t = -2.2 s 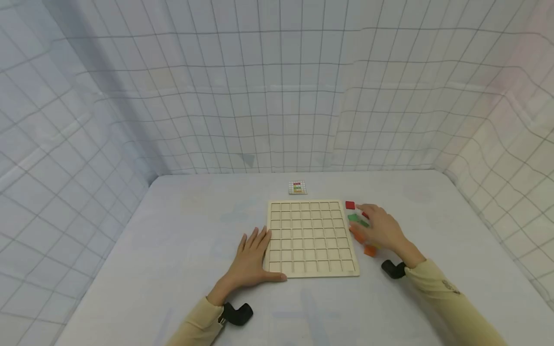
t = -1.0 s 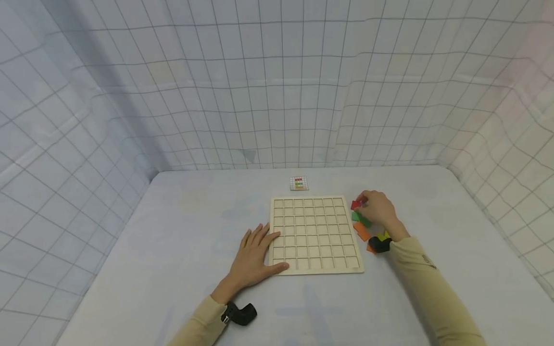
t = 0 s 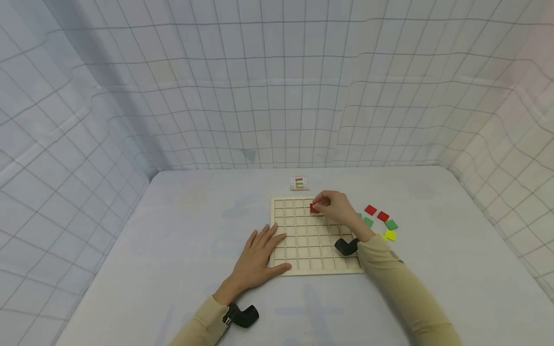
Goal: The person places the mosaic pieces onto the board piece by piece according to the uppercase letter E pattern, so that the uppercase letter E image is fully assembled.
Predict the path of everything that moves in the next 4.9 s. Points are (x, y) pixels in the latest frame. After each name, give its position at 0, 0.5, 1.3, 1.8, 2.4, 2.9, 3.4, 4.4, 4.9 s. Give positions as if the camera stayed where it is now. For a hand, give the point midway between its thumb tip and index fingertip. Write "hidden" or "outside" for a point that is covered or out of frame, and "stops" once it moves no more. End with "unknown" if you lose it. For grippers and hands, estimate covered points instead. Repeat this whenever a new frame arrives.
red square mosaic tile: (314, 208) (304, 210) (299, 211) stops
right hand: (305, 206) (296, 208) (293, 210) (294, 210) (300, 212) (332, 212) (358, 210) stops

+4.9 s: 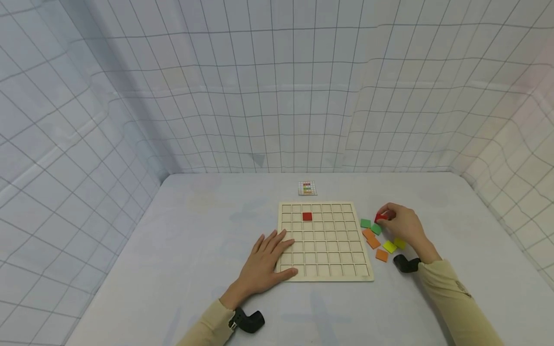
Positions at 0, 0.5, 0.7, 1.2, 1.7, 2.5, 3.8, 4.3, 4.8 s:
red square mosaic tile: (381, 217) (376, 215) (369, 215) (342, 215) (323, 215) (318, 216) stops
right hand: (369, 219) (365, 217) (359, 218) (334, 217) (316, 214) (311, 214) (332, 214) (365, 215) (377, 224)

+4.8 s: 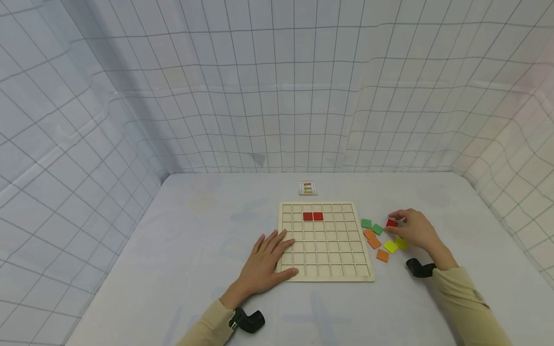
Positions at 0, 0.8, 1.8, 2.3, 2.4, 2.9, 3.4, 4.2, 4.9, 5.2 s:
red square mosaic tile: (391, 224) (390, 218) (378, 215) (345, 213) (341, 213) (329, 215) stops
right hand: (377, 224) (378, 221) (368, 216) (336, 214) (332, 214) (322, 214) (322, 214) (326, 220) (369, 232) (377, 242)

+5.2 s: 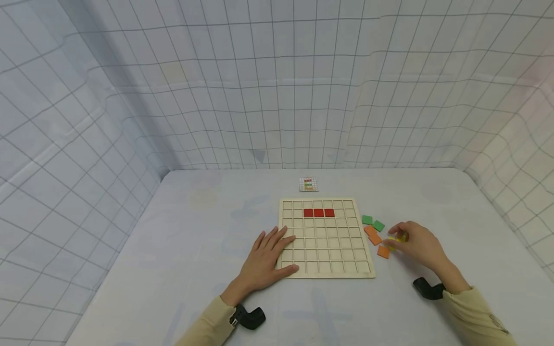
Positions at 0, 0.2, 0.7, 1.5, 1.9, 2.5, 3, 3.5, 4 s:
yellow square mosaic tile: (392, 241) (393, 240) (393, 241) (393, 244) (381, 232) (340, 225) (315, 225) (309, 223) (309, 224)
right hand: (377, 239) (377, 242) (378, 244) (381, 245) (369, 234) (329, 229) (307, 224) (302, 221) (303, 221)

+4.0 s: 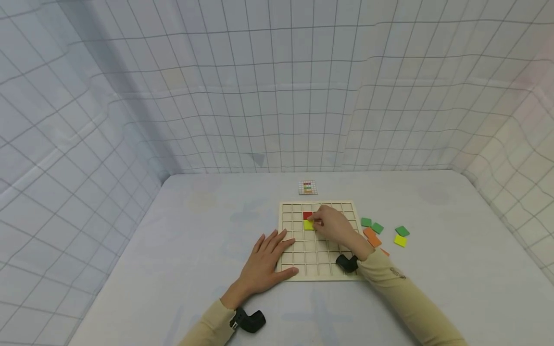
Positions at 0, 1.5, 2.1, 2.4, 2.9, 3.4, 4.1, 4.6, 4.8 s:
green square mosaic tile: (366, 222) (366, 222) (367, 221) (366, 221) (363, 220) (332, 230) (310, 235) stops
right hand: (302, 224) (356, 225) (356, 221) (356, 221) (354, 220) (323, 231) (303, 235) stops

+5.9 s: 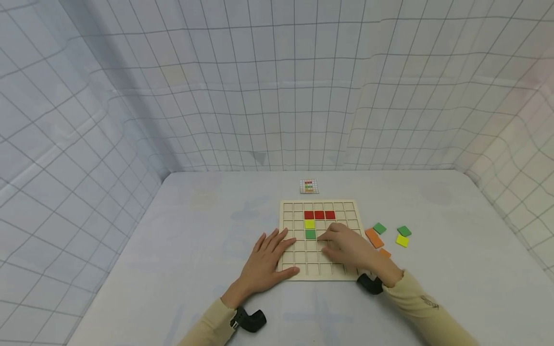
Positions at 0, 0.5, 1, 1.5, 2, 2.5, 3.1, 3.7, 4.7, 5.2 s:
green square mosaic tile: (379, 228) (379, 229) (379, 229) (381, 228) (386, 228) (377, 227) (331, 234) (321, 234) stops
right hand: (312, 245) (347, 234) (368, 230) (371, 229) (373, 230) (365, 229) (325, 235) (314, 234) (319, 240) (358, 231)

